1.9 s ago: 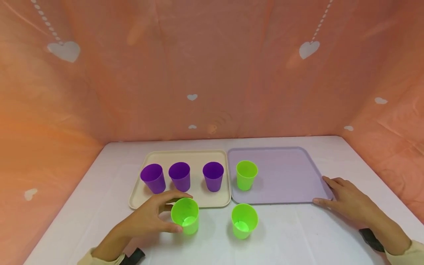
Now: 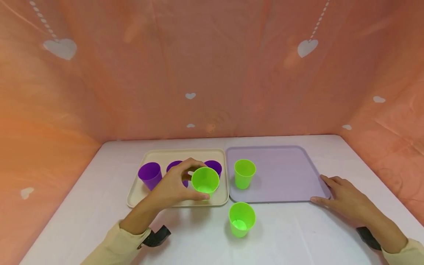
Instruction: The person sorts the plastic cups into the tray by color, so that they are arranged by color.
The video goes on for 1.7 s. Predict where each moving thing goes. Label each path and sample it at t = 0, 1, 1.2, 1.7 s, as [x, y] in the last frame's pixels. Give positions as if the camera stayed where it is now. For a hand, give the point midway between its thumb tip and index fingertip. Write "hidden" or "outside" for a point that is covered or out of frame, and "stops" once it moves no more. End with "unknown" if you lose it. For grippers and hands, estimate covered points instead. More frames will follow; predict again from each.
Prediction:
green plastic cup: [205, 182] [226, 162] [228, 161] [240, 157]
left hand: [206, 183] [227, 162] [228, 161] [239, 157]

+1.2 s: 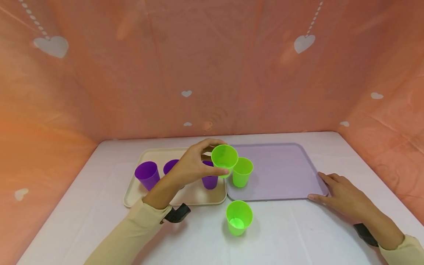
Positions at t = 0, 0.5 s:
green plastic cup: [225, 160] [237, 156]
left hand: [225, 160] [236, 155]

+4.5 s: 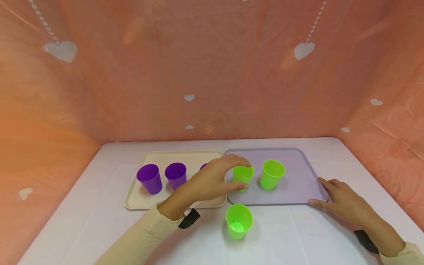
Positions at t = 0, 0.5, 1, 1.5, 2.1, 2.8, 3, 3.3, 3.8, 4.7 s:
green plastic cup: [239, 221] [239, 221] [239, 221] [239, 220] [236, 216] [229, 206] [225, 201] [218, 193] [214, 188] [233, 162]
left hand: [247, 178] [236, 211] [237, 221] [238, 221] [236, 217] [228, 205] [223, 200] [216, 193] [214, 187] [232, 160]

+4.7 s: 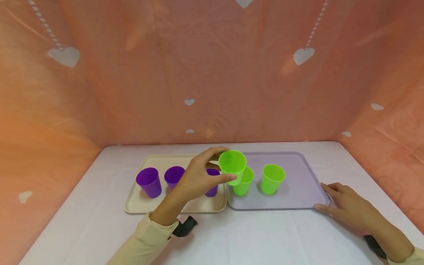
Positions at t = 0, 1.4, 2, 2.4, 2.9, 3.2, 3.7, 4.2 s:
green plastic cup: [233, 166] [273, 154] [297, 156] [298, 164] [297, 175] stops
left hand: [231, 164] [273, 150] [298, 153] [300, 161] [300, 171] [298, 174] [298, 174] [286, 174]

